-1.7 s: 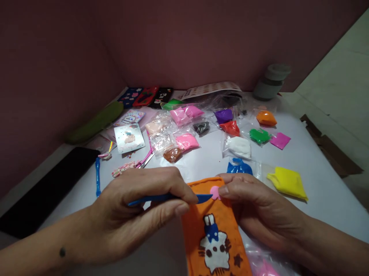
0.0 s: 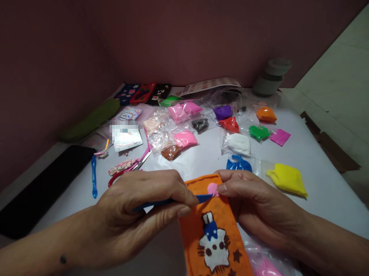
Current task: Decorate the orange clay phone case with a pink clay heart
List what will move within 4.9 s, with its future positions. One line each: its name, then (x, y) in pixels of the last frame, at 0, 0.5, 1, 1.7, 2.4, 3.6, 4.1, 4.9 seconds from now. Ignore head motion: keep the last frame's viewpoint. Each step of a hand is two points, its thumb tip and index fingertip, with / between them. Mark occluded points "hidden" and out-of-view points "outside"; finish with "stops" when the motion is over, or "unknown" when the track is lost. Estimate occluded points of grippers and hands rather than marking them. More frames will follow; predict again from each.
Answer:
blue plastic clay knife: (172, 202) (169, 200) (169, 166) (164, 165) (164, 164) (159, 171) (202, 209) (200, 207)
left hand: (181, 208)/(197, 220) (182, 204)/(196, 214) (179, 166)/(193, 166) (173, 165)/(189, 166) (172, 165)/(189, 167) (168, 174)/(186, 176) (176, 226)/(215, 232) (181, 230)/(210, 230)
right hand: (218, 195)/(225, 192) (215, 195)/(217, 191) (212, 203)/(199, 186) (220, 190)/(226, 187) (217, 191)/(214, 187) (223, 194)/(217, 194) (227, 198)/(224, 194) (225, 197)/(215, 194)

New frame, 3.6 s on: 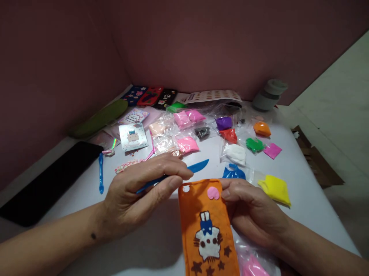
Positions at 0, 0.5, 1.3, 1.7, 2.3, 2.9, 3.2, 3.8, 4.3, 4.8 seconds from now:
orange clay phone case with cat and pink heart: (207, 231) (209, 230) (209, 229) (209, 229) (208, 231) (205, 233) (211, 236) (210, 234) (207, 232) (199, 230)
blue plastic clay knife: (172, 176) (205, 209) (203, 208) (203, 209) (199, 202) (163, 194) (165, 211) (155, 180) (155, 192) (147, 163)
left hand: (179, 179)/(195, 182) (183, 221)/(214, 228) (187, 225)/(209, 227) (189, 233)/(209, 229) (174, 214)/(201, 217) (158, 194)/(166, 205) (162, 210)/(175, 232) (173, 182)/(156, 202) (172, 190)/(183, 195) (169, 167)/(178, 161)
right hand: (221, 199)/(216, 198) (224, 202)/(222, 199) (222, 201)/(214, 198) (222, 203)/(218, 200) (222, 200)/(216, 198) (219, 201)/(199, 192) (221, 201)/(212, 195) (225, 201)/(223, 196) (229, 208)/(217, 197) (216, 192)/(208, 189)

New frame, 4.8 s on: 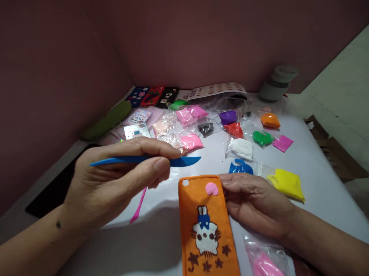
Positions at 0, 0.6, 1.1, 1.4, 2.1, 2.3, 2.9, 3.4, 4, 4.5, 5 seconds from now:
orange clay phone case with cat and pink heart: (204, 225) (207, 227) (207, 228) (206, 228) (206, 228) (208, 228) (210, 229) (209, 228) (204, 226) (200, 223) (197, 221)
blue plastic clay knife: (146, 160) (166, 232) (174, 230) (175, 232) (175, 231) (177, 232) (203, 203) (204, 206) (204, 203) (203, 199) (203, 198)
left hand: (169, 163)/(178, 157) (188, 215)/(207, 219) (194, 211)/(205, 220) (194, 214)/(206, 221) (194, 210)/(206, 215) (195, 211)/(207, 220) (196, 211)/(208, 216) (195, 219)/(207, 224) (196, 214)/(208, 217) (194, 208)/(203, 211) (194, 210)/(206, 212)
right hand: (221, 187)/(212, 185) (214, 183)/(213, 186) stops

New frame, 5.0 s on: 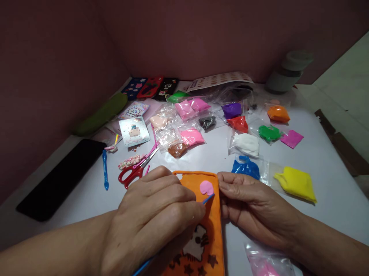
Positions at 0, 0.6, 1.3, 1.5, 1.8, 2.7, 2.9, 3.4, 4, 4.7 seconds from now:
orange clay phone case with cat and pink heart: (197, 227) (197, 226) (199, 228) (199, 228) (200, 228) (199, 228) (199, 228) (199, 229) (200, 230) (208, 232)
blue plastic clay knife: (204, 202) (164, 235) (201, 204) (201, 204) (202, 204) (202, 202) (202, 202) (203, 203) (166, 234) (159, 161)
left hand: (193, 216)/(207, 218) (188, 207)/(200, 223) (192, 215)/(207, 219) (189, 217)/(207, 217) (190, 214)/(205, 216) (192, 214)/(204, 218) (193, 214)/(206, 216) (194, 215)/(206, 220) (188, 211)/(204, 218) (180, 163)/(184, 168)
right hand: (216, 186)/(216, 190) (216, 186)/(213, 188) (216, 184)/(211, 187) (216, 183)/(207, 185) (216, 185)/(209, 187) (215, 185)/(209, 187) (215, 184)/(208, 186) (215, 185)/(209, 188) (215, 185)/(209, 187) (216, 182)/(209, 184)

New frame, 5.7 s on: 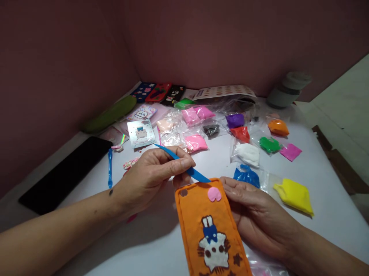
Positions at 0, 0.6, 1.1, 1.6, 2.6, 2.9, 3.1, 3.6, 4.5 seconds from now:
orange clay phone case with cat and pink heart: (211, 234) (211, 235) (234, 253) (238, 258) (236, 258) (236, 258) (236, 259) (236, 257) (233, 254)
blue plastic clay knife: (183, 164) (184, 168) (188, 178) (189, 197) (187, 204) (187, 201) (187, 201) (185, 186) (186, 194)
left hand: (192, 163)/(190, 174) (196, 171)/(195, 173) (201, 188)/(204, 190) (201, 208)/(212, 220) (200, 212)/(209, 229) (201, 212)/(207, 227) (204, 213)/(209, 226) (203, 195)/(207, 205) (204, 205)/(209, 219)
right hand: (218, 188)/(211, 188) (218, 189)/(209, 188) (218, 197)/(224, 207) (216, 199)/(223, 215) (214, 203)/(226, 215) (214, 204)/(226, 216) (215, 205)/(226, 217) (215, 200)/(225, 214) (215, 198)/(224, 212)

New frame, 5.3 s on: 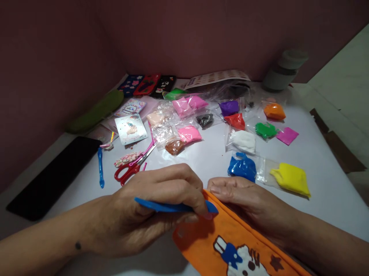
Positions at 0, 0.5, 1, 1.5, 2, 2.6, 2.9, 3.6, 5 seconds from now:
orange clay phone case with cat and pink heart: (230, 248) (229, 249) (229, 249) (229, 248) (228, 246) (223, 244) (218, 236) (212, 236) (211, 239)
blue plastic clay knife: (176, 208) (177, 204) (178, 200) (177, 193) (180, 194) (162, 139) (185, 166) (184, 173) (186, 174)
left hand: (194, 219)/(205, 226) (190, 216)/(204, 227) (194, 214)/(205, 224) (193, 202)/(202, 217) (194, 206)/(208, 218) (178, 143)/(180, 160) (202, 174)/(193, 192) (204, 181)/(186, 196) (207, 181)/(188, 198)
right hand: (208, 194)/(219, 204) (207, 195)/(217, 208) (207, 196)/(215, 209) (210, 194)/(215, 205) (210, 190)/(217, 203) (212, 187)/(225, 198) (212, 181)/(216, 188) (209, 200)/(208, 199) (211, 201)/(199, 198)

